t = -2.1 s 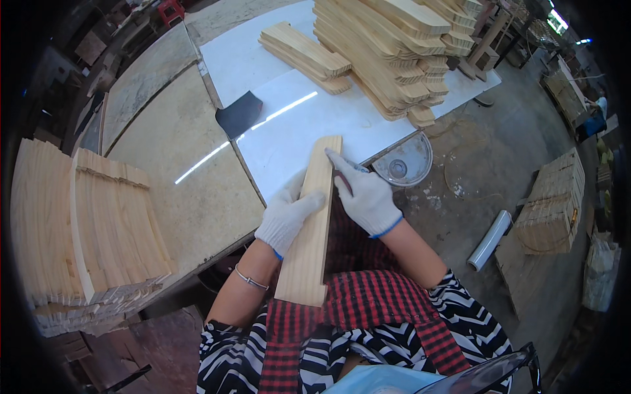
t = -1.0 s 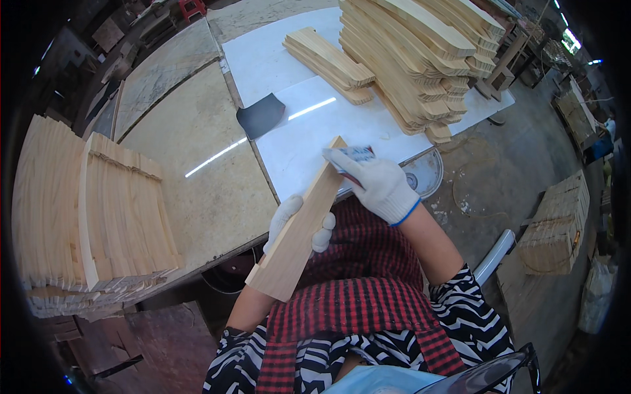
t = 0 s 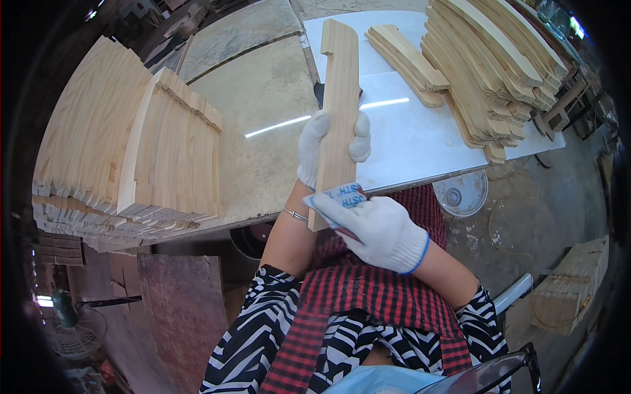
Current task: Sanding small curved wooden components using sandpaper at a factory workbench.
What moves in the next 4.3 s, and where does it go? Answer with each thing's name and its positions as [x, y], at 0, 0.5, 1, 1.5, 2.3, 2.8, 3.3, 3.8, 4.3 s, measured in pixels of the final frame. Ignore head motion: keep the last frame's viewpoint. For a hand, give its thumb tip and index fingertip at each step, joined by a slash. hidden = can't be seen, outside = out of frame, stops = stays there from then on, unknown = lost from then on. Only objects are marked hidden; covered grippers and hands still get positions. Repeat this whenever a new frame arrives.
curved notched wooden piece: [338, 123] [320, 109] [376, 121] [320, 112] [314, 127] [314, 123] [335, 122] [333, 114] [350, 115]
folded red sandpaper with printed backing: [337, 201] [359, 206] [405, 156] [391, 173] [393, 179] [398, 155] [414, 134] [399, 148] [411, 149]
left hand: [315, 109]/[353, 101] [303, 102]/[335, 80] [376, 166]/[373, 136] [341, 122]/[332, 108] [327, 124]/[320, 119] [324, 124]/[330, 110] [332, 113]/[341, 102] [337, 109]/[344, 98] [339, 110]/[354, 99]
right hand: [340, 233]/[314, 201] [361, 227]/[341, 197] [392, 177]/[386, 153] [381, 192]/[375, 160] [384, 194]/[373, 166] [396, 173]/[392, 143] [391, 160]/[386, 136] [388, 166]/[380, 138] [399, 159]/[397, 129]

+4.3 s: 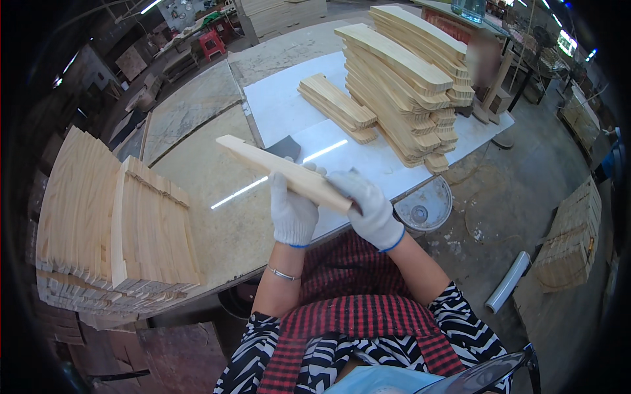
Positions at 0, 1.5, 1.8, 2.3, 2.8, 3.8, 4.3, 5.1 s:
curved notched wooden piece: [288, 174] [288, 175] [258, 179] [217, 189] [167, 151] [113, 218] stops
folded red sandpaper with printed backing: [346, 189] [333, 193] [341, 182] [342, 180] [340, 182] stops
left hand: [276, 174]/[290, 158] [280, 167]/[293, 155] [267, 176]/[274, 160] [206, 195]/[240, 186] [185, 173]/[153, 146] [125, 240]/[114, 222] [128, 282]/[122, 251] [130, 283]/[123, 259]
right hand: [339, 202]/[329, 176] [322, 211]/[312, 200] [336, 198]/[325, 181] [343, 186]/[328, 170] [341, 186]/[328, 171] [343, 188]/[328, 170] [344, 185]/[329, 168] [334, 188]/[327, 177]

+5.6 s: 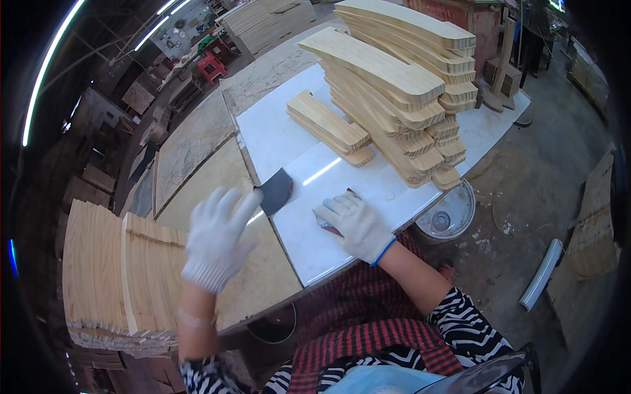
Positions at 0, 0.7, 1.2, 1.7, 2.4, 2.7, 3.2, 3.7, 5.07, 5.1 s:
folded red sandpaper with printed backing: [333, 215] [347, 210] [348, 208] [416, 200] [416, 208] [414, 206] [412, 207] [412, 210] [371, 221] [370, 223]
small stack of curved wooden pieces: [330, 127] [323, 134] [327, 161] [313, 187] [309, 191] [308, 188] [304, 191] [309, 215] [312, 175] [312, 175]
curved notched wooden piece: hidden hidden hidden hidden hidden hidden hidden [304, 217] [318, 246] [318, 246]
left hand: [250, 242]/[251, 196] [331, 153]/[341, 129] [337, 183]/[346, 159] [310, 220]/[335, 201] [328, 190]/[286, 155] [321, 193]/[294, 158] [313, 203]/[288, 162] [290, 231]/[300, 191] [365, 258]/[367, 222] [365, 258]/[366, 224]
right hand: [328, 227]/[322, 212] [351, 221]/[339, 200] [355, 220]/[341, 199] [419, 208]/[417, 196] [418, 214]/[417, 205] [414, 216]/[413, 199] [410, 215]/[411, 203] [412, 219]/[412, 204] [367, 237]/[371, 202] [367, 246]/[370, 212]

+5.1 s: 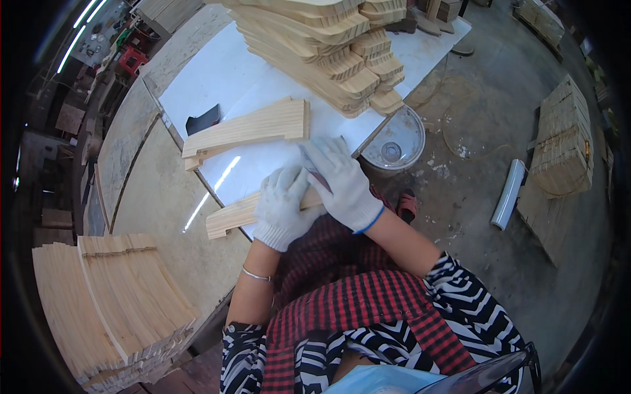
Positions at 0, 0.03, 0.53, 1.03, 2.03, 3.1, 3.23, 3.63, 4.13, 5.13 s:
folded red sandpaper with printed backing: [315, 164] [314, 167] [325, 207] [383, 176] [331, 190] [334, 192] [320, 221] [319, 253] [266, 189] [266, 187]
curved notched wooden piece: [266, 205] [267, 204] [268, 207] [266, 197] [271, 199] [270, 211] [266, 219] [275, 222] [288, 234] [283, 238]
left hand: [319, 205]/[311, 167] [319, 206]/[311, 169] [315, 205]/[306, 174] [309, 185]/[297, 161] [325, 197]/[305, 161] [280, 242]/[308, 236] [266, 237]/[302, 221] [260, 245]/[295, 223] [274, 248]/[303, 240] [300, 295]/[255, 261]
right hand: [316, 183]/[311, 145] [318, 192]/[311, 155] [323, 218]/[313, 187] [377, 192]/[375, 165] [326, 198]/[316, 170] [340, 199]/[321, 178] [333, 226]/[311, 208] [344, 250]/[317, 243] [272, 195]/[257, 193] [272, 211]/[253, 198]

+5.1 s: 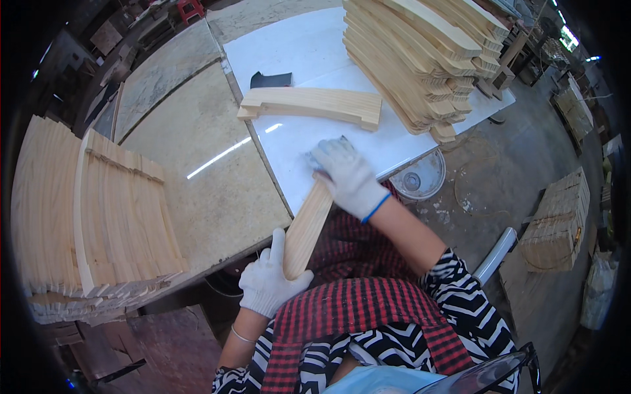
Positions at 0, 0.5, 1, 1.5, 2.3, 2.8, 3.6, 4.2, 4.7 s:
folded red sandpaper with printed backing: [321, 161] [289, 216] [324, 134] [274, 194] [311, 158] [328, 152] [328, 165] [319, 158] [329, 149]
curved notched wooden piece: [311, 217] [309, 219] [291, 217] [296, 224] [294, 224] [313, 226] [311, 222] [303, 219] [295, 217]
left hand: [307, 279]/[272, 231] [305, 278]/[273, 234] [275, 253]/[305, 236] [293, 265]/[313, 245] [292, 258]/[300, 248] [307, 249]/[324, 242] [304, 248]/[325, 242] [286, 228]/[321, 232] [275, 234]/[308, 227]
right hand: [316, 186]/[306, 166] [300, 216]/[285, 202] [323, 143]/[318, 126] [283, 200]/[269, 184] [311, 180]/[300, 165] [332, 159]/[323, 141] [329, 176]/[315, 152] [318, 169]/[309, 141] [328, 166]/[307, 148]

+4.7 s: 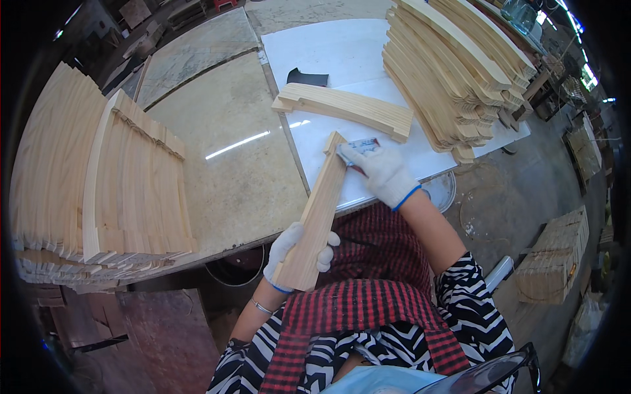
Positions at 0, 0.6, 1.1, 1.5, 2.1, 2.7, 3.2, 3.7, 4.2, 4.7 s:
folded red sandpaper with printed backing: [357, 152] [360, 156] [295, 252] [323, 226] [370, 165] [355, 168] [356, 176] [350, 187] [350, 146] [348, 144]
curved notched wooden piece: [317, 212] [295, 194] [266, 157] [250, 140] [313, 105] [286, 115] [281, 124] [269, 143] [255, 177] [213, 149]
left hand: [296, 225]/[327, 224] [266, 210]/[309, 203] [244, 185]/[302, 178] [241, 162]/[270, 138] [331, 162]/[322, 141] [315, 148]/[307, 137] [303, 144]/[296, 132] [281, 155]/[275, 143] [259, 183]/[232, 161] [226, 179]/[205, 144]
right hand: [353, 168]/[336, 148] [357, 172]/[345, 148] [300, 274]/[270, 246] [330, 246]/[307, 220] [369, 178]/[367, 165] [344, 183]/[340, 160] [350, 188]/[345, 159] [344, 202]/[344, 167] [346, 158]/[348, 147] [347, 157]/[344, 135]

